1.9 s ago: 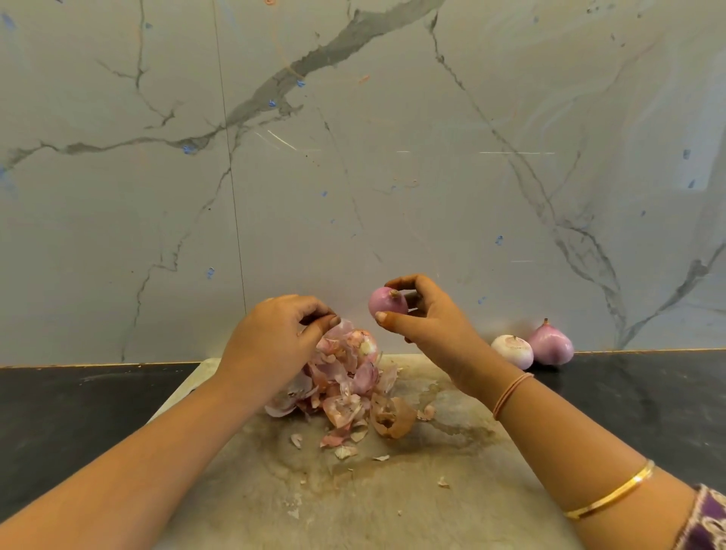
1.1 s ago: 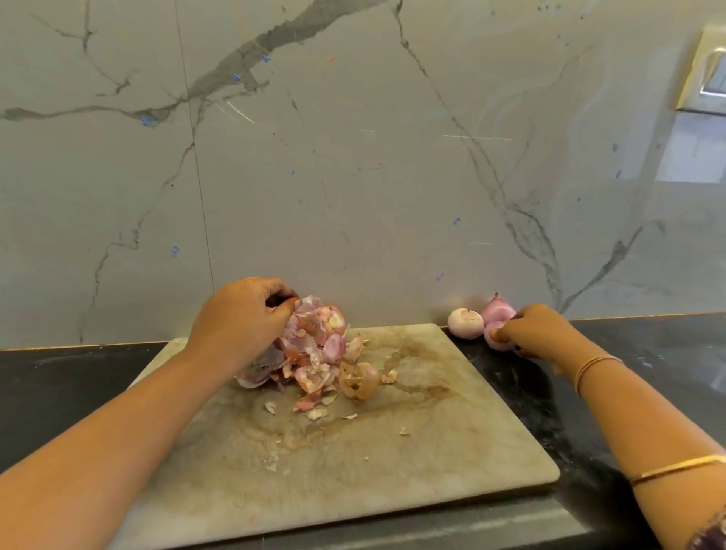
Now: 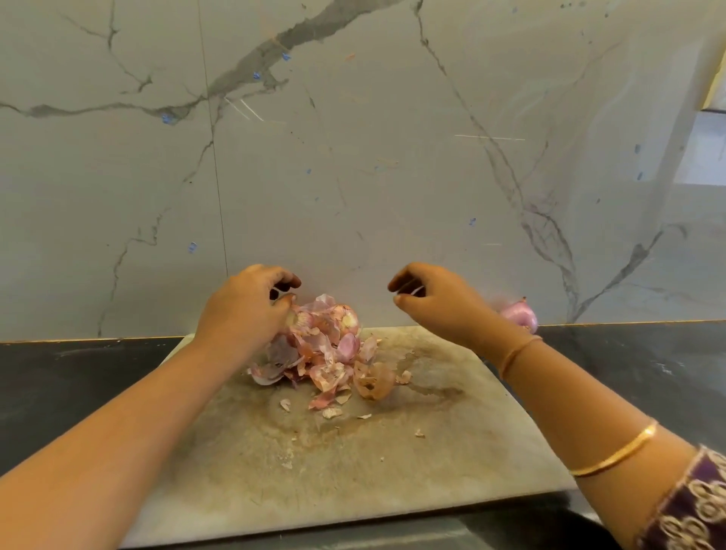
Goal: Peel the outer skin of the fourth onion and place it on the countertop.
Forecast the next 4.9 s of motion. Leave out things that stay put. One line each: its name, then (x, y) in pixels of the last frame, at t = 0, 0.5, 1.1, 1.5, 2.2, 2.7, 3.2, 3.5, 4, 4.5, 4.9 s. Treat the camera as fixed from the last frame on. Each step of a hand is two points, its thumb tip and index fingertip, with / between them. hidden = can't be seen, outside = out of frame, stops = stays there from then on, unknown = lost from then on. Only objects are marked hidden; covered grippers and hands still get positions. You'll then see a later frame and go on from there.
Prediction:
onion with orange-brown skin: hidden hidden (346, 306) (340, 277) (333, 285) (336, 282) (336, 285) (333, 287) (338, 281) (342, 277) (338, 282)
left hand: (292, 290)/(300, 279) (306, 315)/(308, 285) (277, 283)/(290, 256) (330, 288)/(330, 266) (311, 276)/(316, 266) (313, 274)/(315, 263) (315, 275)/(321, 267) (311, 273)/(317, 268) (321, 270)/(319, 262) (302, 271)/(306, 265) (324, 273)/(323, 269)
right hand: (397, 291)/(388, 286) (337, 298)/(325, 297) (331, 311)/(347, 292) (330, 271)/(341, 257) (319, 288)/(332, 253) (332, 284)/(326, 265) (316, 301)/(324, 266) (316, 299)/(321, 268) (326, 286)/(325, 268) (347, 267)/(330, 279) (337, 277)/(330, 273)

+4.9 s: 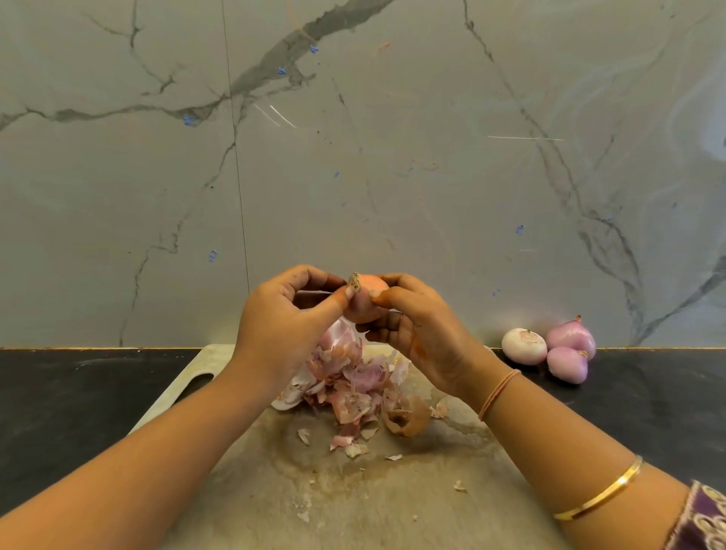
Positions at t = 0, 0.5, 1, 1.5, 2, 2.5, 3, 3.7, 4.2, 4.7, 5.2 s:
onion with orange-brown skin: (366, 297) (363, 298) (360, 299) (364, 310) (375, 292) (386, 293) (391, 287) (365, 290) (367, 291) (361, 301) (359, 305)
left hand: (351, 287)/(350, 283) (343, 283)/(344, 283) (338, 287)/(340, 286) (334, 283)/(335, 285) (332, 286)/(336, 286) (317, 280)/(317, 282) (354, 316)/(362, 266) (363, 318)/(350, 286) (351, 313)/(344, 282) (347, 294)/(354, 276) (348, 292)/(353, 280)
right hand: (365, 291)/(357, 286) (357, 292)/(355, 274) (348, 295)/(355, 277) (367, 285)/(348, 303) (360, 291)/(358, 279) (390, 267)/(360, 310) (403, 270)/(363, 293) (373, 293)/(356, 280) (357, 311)/(361, 261) (351, 328)/(353, 274) (343, 331)/(352, 281)

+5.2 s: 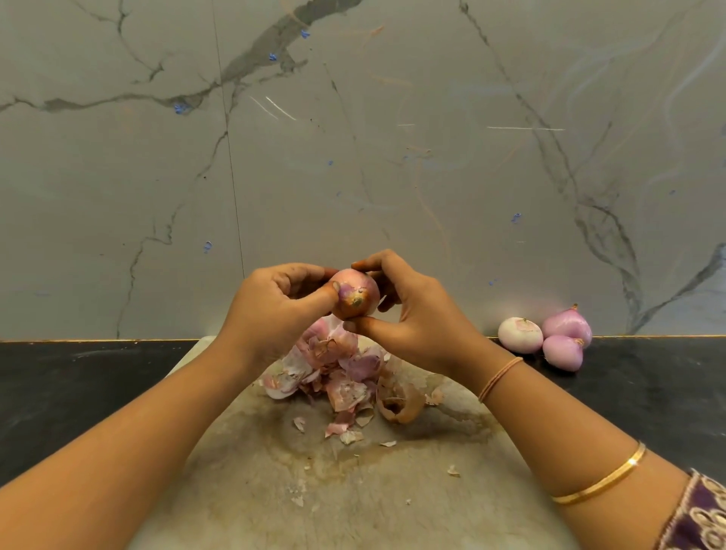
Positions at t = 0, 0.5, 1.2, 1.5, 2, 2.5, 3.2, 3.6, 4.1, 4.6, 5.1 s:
onion with orange-brown skin: (354, 294) (354, 294) (353, 294) (366, 281) (362, 292) (366, 290) stops
left hand: (342, 281)/(347, 269) (337, 281)/(345, 271) (328, 283)/(343, 272) (371, 296)/(359, 255) (368, 322)/(367, 278) (365, 318)/(369, 280) (355, 309)/(368, 288) (354, 305)/(368, 279) (360, 307)/(376, 276) (360, 307)/(362, 290) (355, 304)/(348, 263)
right hand: (338, 321)/(346, 270) (339, 320)/(347, 269) (338, 321)/(346, 270) (368, 288)/(353, 261) (374, 297)/(352, 269) (381, 279)/(357, 269) (377, 281)/(358, 270) (372, 280)/(355, 273) (381, 282)/(356, 270) (383, 282)/(358, 268) (355, 297)/(363, 265)

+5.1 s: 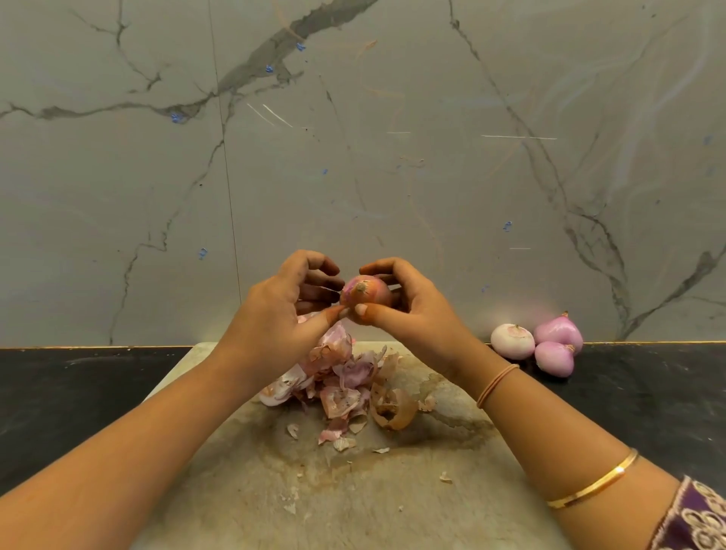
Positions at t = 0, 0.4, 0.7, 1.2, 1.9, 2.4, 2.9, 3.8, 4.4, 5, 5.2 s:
onion with orange-brown skin: (365, 297) (364, 293) (359, 297) (362, 292) (354, 294) (370, 283) (364, 299) (369, 298) (364, 297) stops
left hand: (349, 311)/(342, 270) (344, 298)/(330, 263) (336, 297)/(323, 261) (327, 282)/(331, 283) (332, 290)/(335, 294) (321, 290)/(324, 275) (369, 333)/(355, 278) (372, 329)/(359, 293) (362, 325)/(366, 282) (351, 316)/(364, 285) (351, 317)/(367, 278)
right hand: (350, 304)/(357, 272) (342, 305)/(359, 265) (338, 313)/(353, 270) (351, 302)/(355, 265) (344, 320)/(345, 272) (378, 279)/(364, 259) (386, 276)/(346, 284) (379, 288)/(347, 288) (385, 284)/(351, 281) (378, 279)/(355, 277) (376, 279)/(353, 279)

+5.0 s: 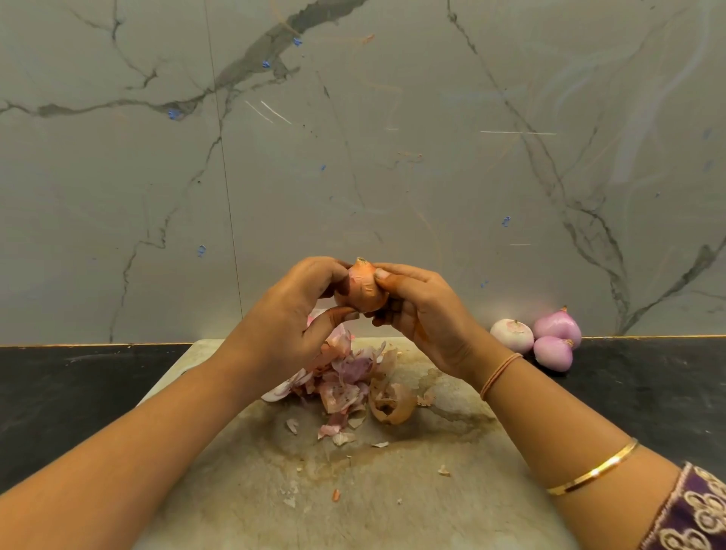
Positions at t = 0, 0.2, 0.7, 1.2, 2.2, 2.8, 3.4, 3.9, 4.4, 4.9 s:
onion with orange-brown skin: (362, 287) (361, 289) (364, 288) (368, 288) (365, 291) (351, 292) (352, 304) (346, 311) (350, 308) (351, 301)
left hand: (350, 312)/(362, 281) (350, 313)/(365, 274) (343, 307)/(358, 289) (345, 289)/(349, 278) (341, 300)/(350, 261) (340, 288)/(344, 273) (337, 290)/(342, 279) (327, 288)/(337, 281) (327, 285)/(337, 279) (304, 289)/(312, 284)
right hand: (376, 274)/(354, 273) (374, 275)/(352, 275) (363, 282)/(355, 273) (342, 300)/(358, 257) (355, 290)/(355, 264) (338, 311)/(342, 265) (335, 319)/(340, 273) (333, 325)/(335, 287) (344, 324)/(337, 283) (355, 315)/(347, 275)

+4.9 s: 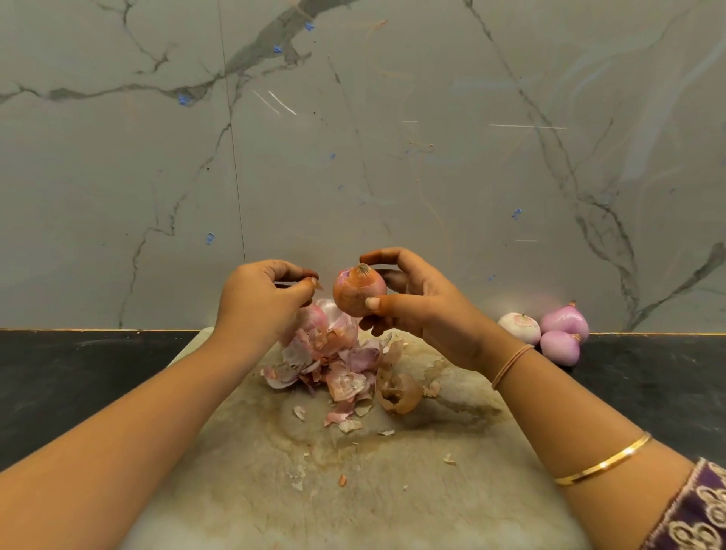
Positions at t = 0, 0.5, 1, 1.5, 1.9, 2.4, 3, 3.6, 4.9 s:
onion with orange-brown skin: (360, 290) (366, 278) (369, 286) (366, 280) (370, 279) (364, 290) (361, 287) (367, 284) (361, 292)
left hand: (312, 278)/(320, 273) (339, 288)/(348, 270) (346, 280)/(355, 261) (320, 268)/(328, 262) (345, 272)/(348, 257) (348, 278)/(354, 265) (336, 268)/(345, 264) (352, 282)/(353, 258) (354, 282)/(356, 272)
right hand: (363, 305)/(356, 265) (357, 289)/(363, 251) (356, 285)/(355, 257) (365, 277)/(368, 249) (372, 293)/(359, 257) (357, 290)/(362, 266) (356, 291)/(355, 265) (353, 297)/(350, 252) (361, 280)/(345, 263)

